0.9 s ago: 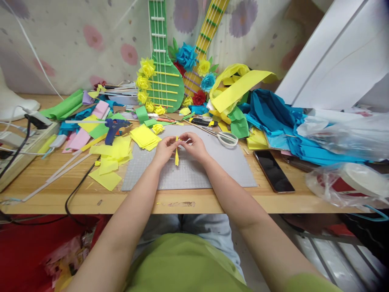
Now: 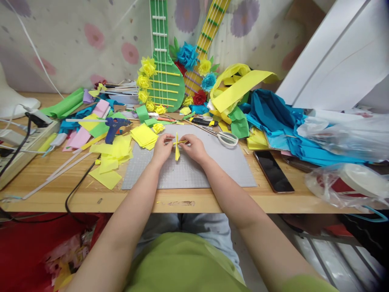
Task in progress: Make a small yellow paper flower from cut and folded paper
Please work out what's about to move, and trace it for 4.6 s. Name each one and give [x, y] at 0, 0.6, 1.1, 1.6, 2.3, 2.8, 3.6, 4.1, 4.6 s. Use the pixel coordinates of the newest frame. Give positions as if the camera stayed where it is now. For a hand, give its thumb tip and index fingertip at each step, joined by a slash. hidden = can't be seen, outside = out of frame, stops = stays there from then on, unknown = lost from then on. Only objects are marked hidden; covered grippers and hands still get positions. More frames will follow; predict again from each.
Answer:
small folded yellow paper flower: [177, 148] [182, 141] [182, 141] [179, 144] [177, 141] [178, 142] [180, 147] [179, 149] [179, 151]
left hand: [171, 143]/[174, 138] [184, 149]/[183, 138] [179, 147]/[181, 139] [177, 143]/[177, 141] [175, 143]/[175, 141] [175, 143]/[175, 142] [179, 147]/[178, 146] stops
right hand: [180, 144]/[179, 144] [185, 140]/[187, 140] [184, 141]/[185, 142] [180, 145]/[179, 139] [180, 147]/[179, 141] [181, 148]/[179, 141] [180, 147]/[180, 145] [180, 148]/[181, 149] [181, 148]/[181, 151]

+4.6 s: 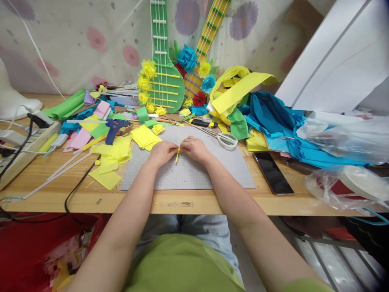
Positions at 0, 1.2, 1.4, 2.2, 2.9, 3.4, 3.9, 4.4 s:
small folded yellow paper flower: [178, 152] [181, 145] [183, 144] [175, 138] [179, 141] [178, 141] [178, 141] [177, 137]
thin craft wire: [199, 129] [199, 129] [199, 129] [199, 129] [199, 129] [194, 123] [188, 143] [207, 144]
left hand: [176, 150]/[178, 149] [172, 147]/[173, 145] [169, 145]/[170, 145] [168, 140]/[167, 140] [171, 143]/[172, 134] [171, 142]/[170, 134] [185, 153]/[179, 145] [177, 143]/[177, 138]
right hand: [180, 149]/[180, 152] [188, 144]/[186, 143] [191, 143]/[188, 141] [201, 132]/[198, 131] [202, 133]/[203, 128] [198, 127]/[196, 131] [191, 138]/[188, 140] [183, 144]/[178, 143]

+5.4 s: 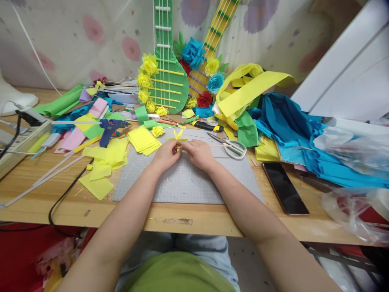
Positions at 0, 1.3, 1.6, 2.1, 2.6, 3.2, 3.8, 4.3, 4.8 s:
thin craft wire: [215, 152] [215, 167] [216, 166] [216, 167] [216, 169] [215, 169] stops
left hand: [178, 152]/[180, 148] [180, 151]/[183, 147] [179, 150]/[183, 146] [178, 151]/[183, 145] [178, 150]/[183, 147] [176, 149]/[177, 141] [178, 150]/[177, 140] [178, 150]/[177, 141] [177, 151]/[180, 143]

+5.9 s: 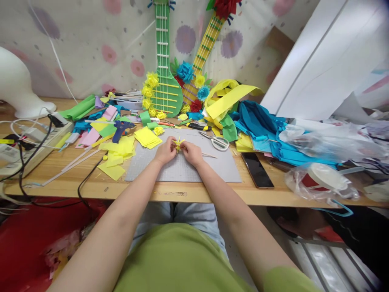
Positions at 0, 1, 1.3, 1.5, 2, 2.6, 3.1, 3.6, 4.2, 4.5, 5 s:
left hand: [174, 149]/[176, 141] [175, 149]/[176, 147] [176, 149]/[178, 149] [176, 149]/[178, 149] [176, 149]/[177, 149] [177, 149]/[177, 149] [175, 149]/[177, 149] [176, 148]/[177, 149] [175, 148]/[176, 145] [177, 149]/[175, 148] [176, 149]/[175, 149]

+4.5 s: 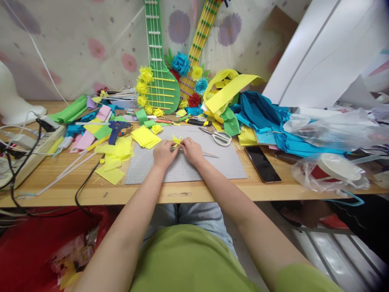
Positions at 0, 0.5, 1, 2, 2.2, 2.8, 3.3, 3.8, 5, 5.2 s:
left hand: [178, 147]/[175, 146] [176, 148]/[175, 148] [174, 146]/[174, 146] [183, 149]/[186, 143] [181, 150]/[186, 146] [175, 145]/[175, 144] stops

